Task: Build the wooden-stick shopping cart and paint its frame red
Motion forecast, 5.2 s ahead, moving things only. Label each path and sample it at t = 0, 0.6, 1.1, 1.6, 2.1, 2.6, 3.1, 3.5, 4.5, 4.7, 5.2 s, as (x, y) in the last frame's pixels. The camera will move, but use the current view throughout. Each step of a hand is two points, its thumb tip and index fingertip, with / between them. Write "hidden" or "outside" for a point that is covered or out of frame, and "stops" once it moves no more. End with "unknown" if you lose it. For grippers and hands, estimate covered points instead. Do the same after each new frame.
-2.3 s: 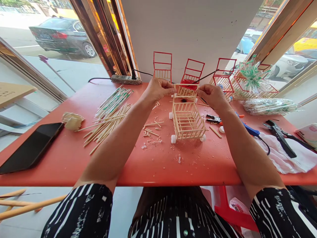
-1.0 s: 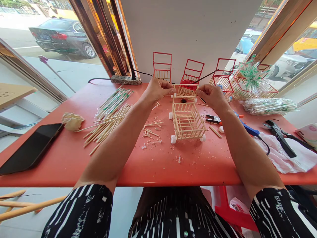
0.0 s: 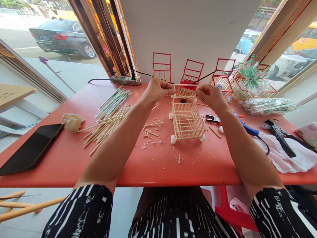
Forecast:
blue hot glue gun: (250, 130) (250, 130) (250, 130) (250, 130) (250, 130) (250, 130) (250, 130) (250, 130) (239, 123) (238, 122) (257, 113)
right hand: (194, 92)/(197, 95) (194, 93)/(197, 95) (195, 93)/(197, 95) (195, 93)/(197, 95) (197, 90)/(199, 92) (210, 70)/(209, 84) (236, 95)/(234, 99) (250, 119)/(250, 120) (242, 129)/(239, 123) (242, 129)/(240, 125) (252, 123)/(254, 119)

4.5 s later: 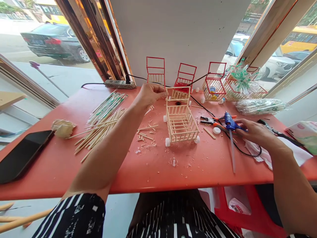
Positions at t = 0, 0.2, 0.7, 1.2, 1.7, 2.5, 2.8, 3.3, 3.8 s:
blue hot glue gun: (231, 123) (230, 123) (247, 114) (222, 98) (214, 95) (211, 96) stops
right hand: (235, 129)/(232, 124) (235, 129)/(233, 125) (244, 122)/(245, 119) (218, 106)/(216, 110) (210, 102)/(211, 109) (209, 103)/(210, 111) (208, 104)/(210, 111) (209, 104)/(210, 111) (206, 104)/(208, 110)

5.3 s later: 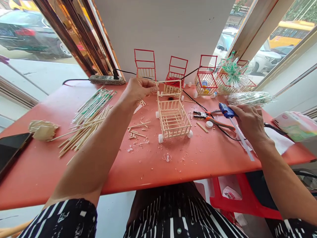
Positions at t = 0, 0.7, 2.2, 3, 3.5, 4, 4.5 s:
blue hot glue gun: (228, 112) (227, 119) stops
right hand: (233, 113)/(228, 106) (231, 94)/(225, 93) (179, 85)/(181, 88) stops

